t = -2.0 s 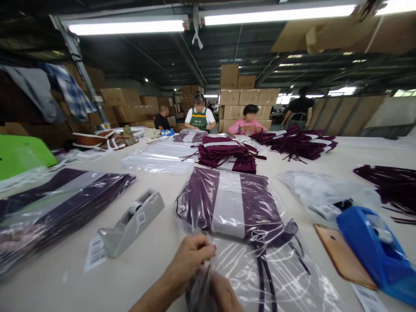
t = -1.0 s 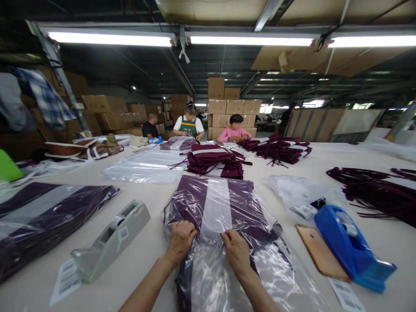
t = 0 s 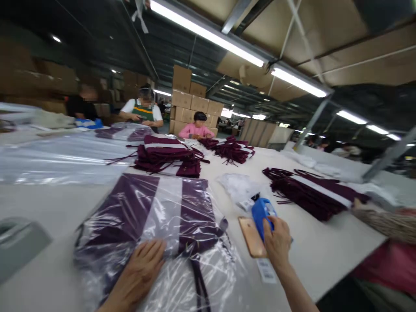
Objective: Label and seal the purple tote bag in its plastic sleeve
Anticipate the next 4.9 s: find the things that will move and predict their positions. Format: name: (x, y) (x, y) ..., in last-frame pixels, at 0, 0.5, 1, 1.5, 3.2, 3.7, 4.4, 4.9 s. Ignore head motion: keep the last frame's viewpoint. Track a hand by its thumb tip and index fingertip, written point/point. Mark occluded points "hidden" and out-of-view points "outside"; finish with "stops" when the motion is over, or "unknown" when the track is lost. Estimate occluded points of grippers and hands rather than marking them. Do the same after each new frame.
purple tote bag in clear plastic sleeve: (156, 232) (159, 231) (161, 231) (163, 233) (161, 229) (162, 230) (161, 232) (164, 224)
left hand: (164, 259)/(171, 245) (161, 262)/(167, 245) (159, 260)/(166, 245) (166, 260)/(179, 243) (166, 259)/(178, 245) (166, 260)/(179, 246) (175, 260)/(181, 244) (183, 265)/(183, 243)
right hand: (266, 219)/(265, 218) (283, 222)/(283, 228) (294, 257)/(292, 262) (207, 247)/(210, 255) (286, 223)/(287, 231) (291, 239)/(293, 244) (162, 243)/(167, 247) (155, 242)/(156, 246)

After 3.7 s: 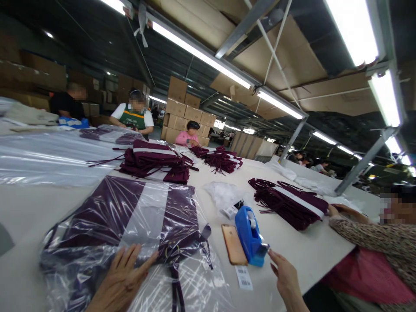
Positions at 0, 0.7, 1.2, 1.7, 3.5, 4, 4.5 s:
purple tote bag in clear plastic sleeve: (138, 236) (137, 236) (141, 229) (142, 230) (123, 257) (133, 246) (134, 245)
left hand: (139, 267)/(155, 251) (149, 268)/(158, 249) (157, 272)/(160, 249) (152, 275)/(160, 249) unknown
right hand: (262, 241)/(264, 246) (136, 246)/(141, 251) (129, 247)/(130, 251) (139, 238)/(144, 230) (165, 263)/(166, 255) (147, 267)/(146, 265) (151, 268)/(149, 273)

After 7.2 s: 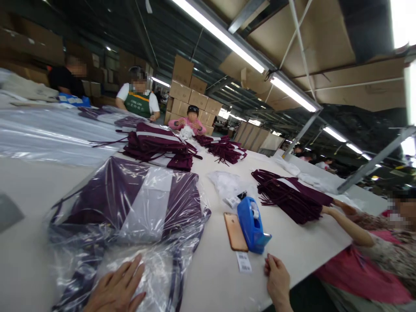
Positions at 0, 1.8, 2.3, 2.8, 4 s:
purple tote bag in clear plastic sleeve: (135, 224) (141, 225) (139, 227) (148, 227) (149, 220)
left hand: (137, 291)/(147, 268) (144, 290)/(151, 267) (140, 293)/(148, 268) (141, 295)/(149, 266) (152, 288)/(149, 262)
right hand: (270, 254)/(270, 258) (267, 224)/(267, 231) unknown

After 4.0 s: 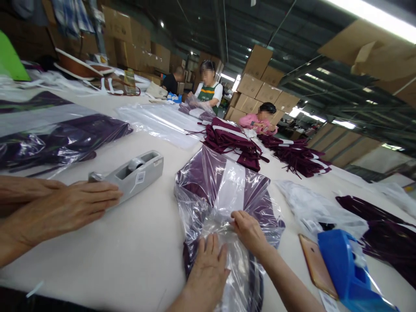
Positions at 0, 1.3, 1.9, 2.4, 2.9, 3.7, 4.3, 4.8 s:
purple tote bag in clear plastic sleeve: (227, 208) hidden hidden (221, 216) (228, 220) (226, 212) (229, 217) (228, 219)
right hand: (231, 225)/(229, 225) (384, 283)/(381, 293) outside outside (273, 293)/(274, 304) (217, 234)/(219, 235) (218, 245)/(213, 242) (241, 273)/(235, 261)

